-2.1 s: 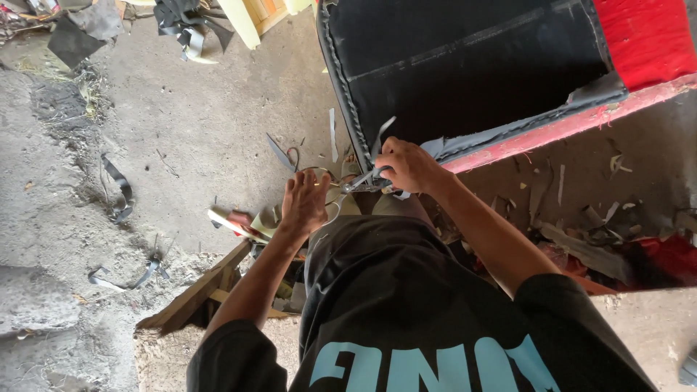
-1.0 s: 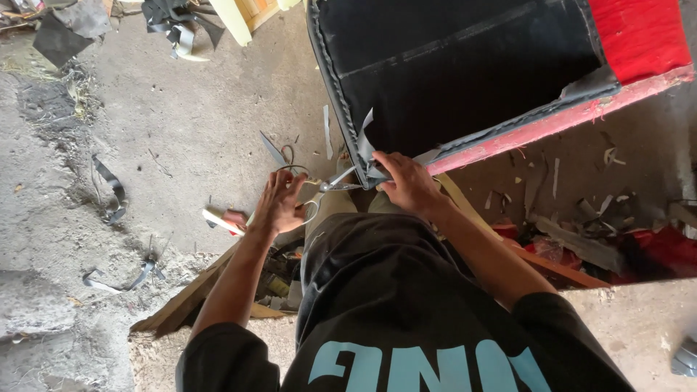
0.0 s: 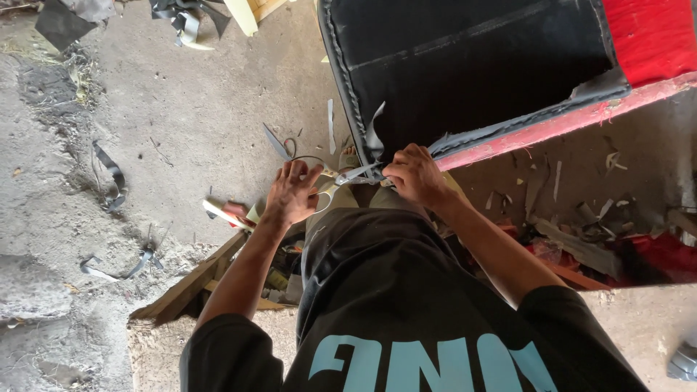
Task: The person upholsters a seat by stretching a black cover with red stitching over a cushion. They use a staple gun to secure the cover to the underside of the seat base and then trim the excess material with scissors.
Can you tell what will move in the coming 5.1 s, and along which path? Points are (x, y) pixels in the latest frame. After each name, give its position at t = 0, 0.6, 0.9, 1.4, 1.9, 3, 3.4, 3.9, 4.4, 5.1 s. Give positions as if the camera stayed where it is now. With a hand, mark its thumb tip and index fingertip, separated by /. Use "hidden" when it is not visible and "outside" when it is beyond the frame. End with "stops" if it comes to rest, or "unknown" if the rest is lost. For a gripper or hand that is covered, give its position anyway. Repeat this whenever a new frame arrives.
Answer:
gold-handled scissors: (340, 180) (349, 174) (351, 174) (355, 172) (360, 172) (368, 178) (369, 176) (380, 171) (373, 178) (423, 153)
left hand: (312, 191)/(322, 170) (315, 182)/(332, 161) (321, 183)/(333, 159) (333, 178)/(332, 171) (338, 178)/(335, 174) (346, 173)/(343, 174) (344, 179)/(344, 178) (358, 185)/(363, 166) (358, 180)/(360, 169) (378, 176)/(379, 170)
right hand: (388, 172)/(390, 178) (385, 166)/(385, 169) (380, 167)/(379, 168) (382, 165)/(377, 162) (380, 165)/(374, 162) (381, 169)/(375, 162) (391, 163)/(384, 154) (388, 158)/(384, 152) (386, 169)/(379, 164) (393, 167)/(386, 161)

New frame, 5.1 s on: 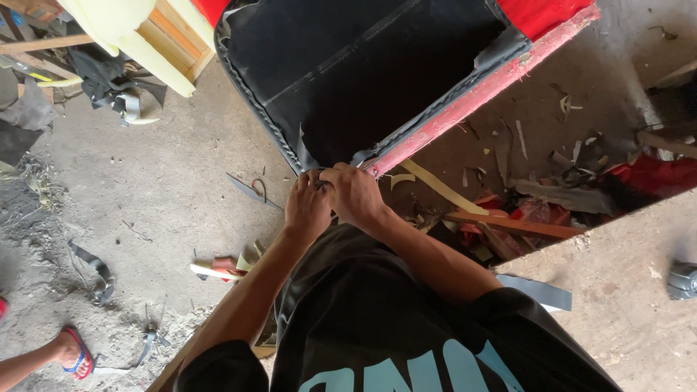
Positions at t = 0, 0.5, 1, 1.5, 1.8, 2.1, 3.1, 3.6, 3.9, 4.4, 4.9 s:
gold-handled scissors: (360, 162) (363, 159) (364, 158) (364, 158) (365, 157) (377, 146) (400, 132) (417, 120) (425, 114) (439, 105) (446, 101)
long grey-black vinyl strip: (408, 126) (405, 128) (403, 129) (401, 130) (401, 130) (399, 130) (393, 133) (395, 129) (401, 122) (403, 120) (404, 115)
left hand: (325, 197)/(325, 190) (343, 198)/(334, 177) (341, 189)/(330, 173) (348, 175)/(330, 168) (349, 172)/(330, 172) (339, 165)/(329, 173) (391, 152)/(385, 137) (404, 139)/(399, 127) (410, 128)/(407, 120) (424, 117)/(422, 110) (434, 108)/(427, 106)
right hand: (330, 186)/(323, 182) (326, 182)/(319, 177) (323, 186)/(321, 182) (321, 185)/(321, 183) (322, 184)/(320, 181) (323, 176)/(318, 178) (320, 177)/(327, 187) (335, 176)/(332, 187) (337, 177)/(337, 182) (335, 179)/(326, 179) (331, 165)/(318, 162)

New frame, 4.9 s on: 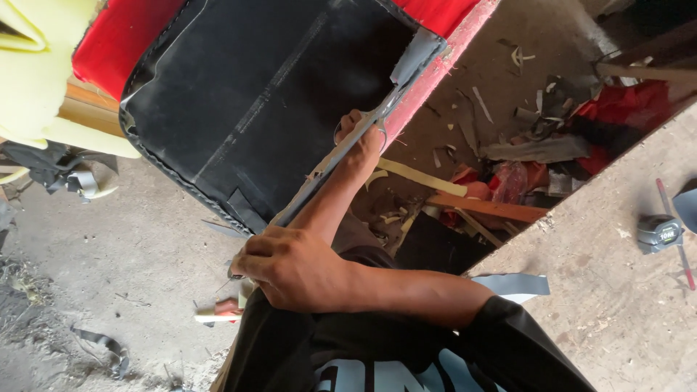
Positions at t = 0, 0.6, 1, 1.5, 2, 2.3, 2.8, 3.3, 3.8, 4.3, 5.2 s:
gold-handled scissors: (380, 115) (393, 102) (400, 90) (387, 158) (230, 284) (240, 286) (247, 278) (251, 268) (253, 247) (258, 243) (268, 247)
long grey-black vinyl strip: (327, 166) (332, 159) (336, 154) (367, 74) stops
short grey-black vinyl strip: (244, 206) (244, 206) (244, 206) (244, 206) (244, 206) (244, 206) (244, 206) (245, 214) (247, 217) (243, 225) (257, 235)
left hand: (371, 125)/(362, 126) (372, 114)/(382, 117) (380, 112)/(382, 99) (378, 176)/(376, 147) (262, 294)/(251, 299) (267, 306)/(257, 302) (258, 300)/(244, 296) (246, 297)/(234, 282) (227, 252)/(230, 239) (230, 246)/(236, 237) (247, 258)/(244, 251)
right hand: (249, 266)/(234, 268) (257, 269)/(234, 276) (257, 269)/(242, 282) (372, 119)/(372, 70) (341, 238)/(343, 214) (290, 243)/(278, 223) (274, 233)/(279, 223) (266, 243)/(273, 227) (271, 232)/(280, 235) (269, 236)/(278, 234) (264, 240)/(265, 235)

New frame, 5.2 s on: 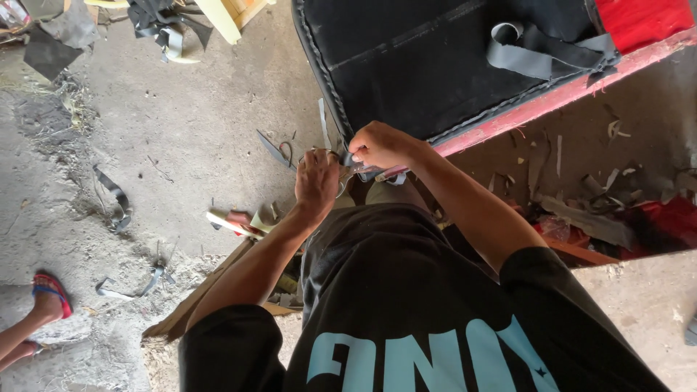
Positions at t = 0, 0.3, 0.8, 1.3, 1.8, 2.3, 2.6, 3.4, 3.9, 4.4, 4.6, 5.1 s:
gold-handled scissors: (353, 170) (352, 171) (319, 169) (339, 178) (349, 171) (323, 171) (318, 167) (345, 136) outside (349, 122) (342, 184) (384, 175)
black upholstered seat cushion: (438, 44) (438, 44) (438, 44) (438, 44) (438, 44) (438, 44) (438, 44) (481, 53) (532, 74) (534, 56) (536, 36) (524, 17)
long grey-black vinyl strip: (540, 57) (540, 57) (540, 57) (540, 57) (540, 57) (540, 57) (540, 57) (540, 57) (540, 57) (540, 57) (540, 57) (423, 72)
short grey-black vinyl strip: (346, 155) (347, 152) (454, 73) (472, 35) stops
left hand: (330, 169)/(330, 162) (327, 178)/(327, 174) (302, 191)/(299, 164) (315, 186)/(313, 172) (328, 185)/(322, 181) (329, 190)/(322, 192) (343, 176)/(333, 174) (362, 123)/(340, 122) outside (362, 141)/(351, 136) (363, 200)/(342, 195) (405, 189)/(406, 185)
right hand: (359, 159)/(358, 156) (359, 158)/(356, 154) (431, 94)/(467, 59) (386, 166)/(379, 150) (376, 168)/(374, 139) (377, 164)/(390, 141) (436, 104)/(454, 82) (603, 146)/(605, 148) (501, 213)/(497, 231) (407, 156)/(407, 183) (424, 131)/(406, 163) (398, 112)/(431, 74)

